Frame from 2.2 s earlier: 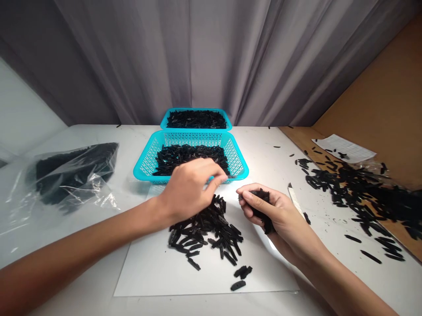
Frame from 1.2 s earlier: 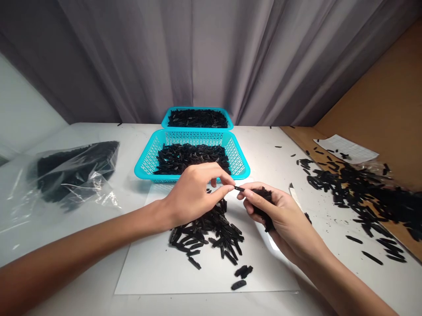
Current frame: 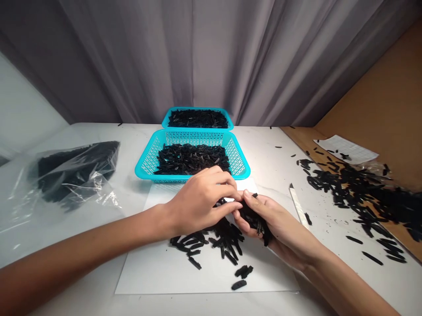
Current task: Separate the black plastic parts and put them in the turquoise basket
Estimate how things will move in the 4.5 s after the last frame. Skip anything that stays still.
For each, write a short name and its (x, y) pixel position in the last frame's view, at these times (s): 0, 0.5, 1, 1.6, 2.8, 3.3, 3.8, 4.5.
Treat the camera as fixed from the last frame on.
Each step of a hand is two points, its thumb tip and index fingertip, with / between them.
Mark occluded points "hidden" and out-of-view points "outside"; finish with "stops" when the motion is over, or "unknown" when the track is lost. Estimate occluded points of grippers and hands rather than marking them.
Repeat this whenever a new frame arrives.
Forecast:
bunch of black plastic parts: (256, 219) (259, 213) (258, 210) (258, 209) (258, 212) (261, 209) stops
left hand: (242, 204)/(241, 204) (235, 191)/(239, 193) (236, 188)/(236, 189) (229, 176)/(226, 182) (232, 186)/(233, 192) (237, 193)/(239, 190) (236, 186)/(233, 191) (217, 161)/(220, 145)
right hand: (238, 188)/(244, 217) (243, 186)/(242, 204) (243, 187)/(241, 199) (244, 186)/(237, 195) (238, 194)/(242, 212) (243, 188)/(245, 205) (242, 188)/(242, 199) (245, 184)/(240, 187)

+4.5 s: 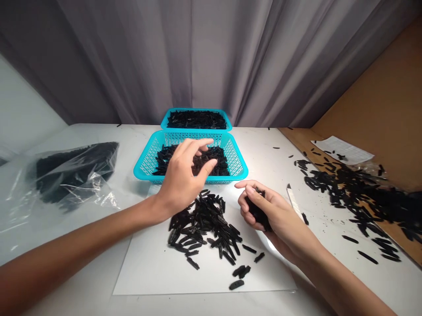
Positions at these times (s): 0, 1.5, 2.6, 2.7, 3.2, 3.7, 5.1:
bunch of black plastic parts: (258, 211) (257, 213) (254, 220) (255, 216) (259, 208) stops
left hand: (215, 161)/(218, 146) (232, 190)/(234, 191) (229, 190)/(232, 192) (227, 187)/(231, 189) (228, 189)/(232, 190) (230, 189)/(233, 191) (233, 187)/(231, 191)
right hand: (242, 184)/(237, 188) (240, 186)/(245, 203) (234, 191)/(238, 213) (236, 189)/(240, 206) (239, 189)/(239, 196) (241, 189)/(239, 196) (243, 187)/(247, 202)

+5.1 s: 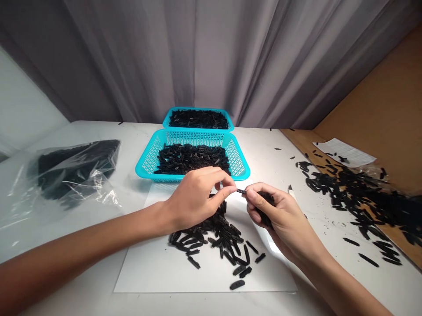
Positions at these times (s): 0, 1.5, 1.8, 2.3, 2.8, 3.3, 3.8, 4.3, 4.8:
bunch of black plastic parts: (264, 209) (265, 213) (266, 218) (263, 232) (261, 223) (265, 215) (268, 212) (267, 212) (261, 218)
left hand: (235, 187)/(233, 191) (218, 165)/(220, 161) (243, 202)/(247, 194) (240, 215)/(252, 215) (242, 203)/(247, 207) (233, 188)/(239, 191) (236, 188)/(242, 188) (237, 187)/(236, 196) (235, 194)/(240, 185)
right hand: (246, 187)/(249, 202) (245, 186)/(237, 193) (245, 193)/(250, 212) (240, 206)/(236, 220) (243, 193)/(248, 217) (243, 190)/(252, 206) (246, 188)/(246, 194) (247, 189)/(248, 201) (249, 184)/(242, 207)

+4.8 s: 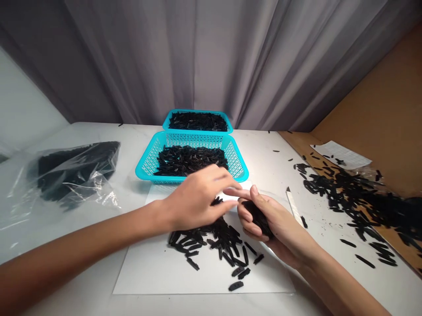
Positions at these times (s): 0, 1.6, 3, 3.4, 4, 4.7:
bunch of black plastic parts: (258, 219) (265, 205) hidden hidden (254, 204) (263, 205)
right hand: (247, 186)/(240, 208) (248, 186)/(244, 197) unknown

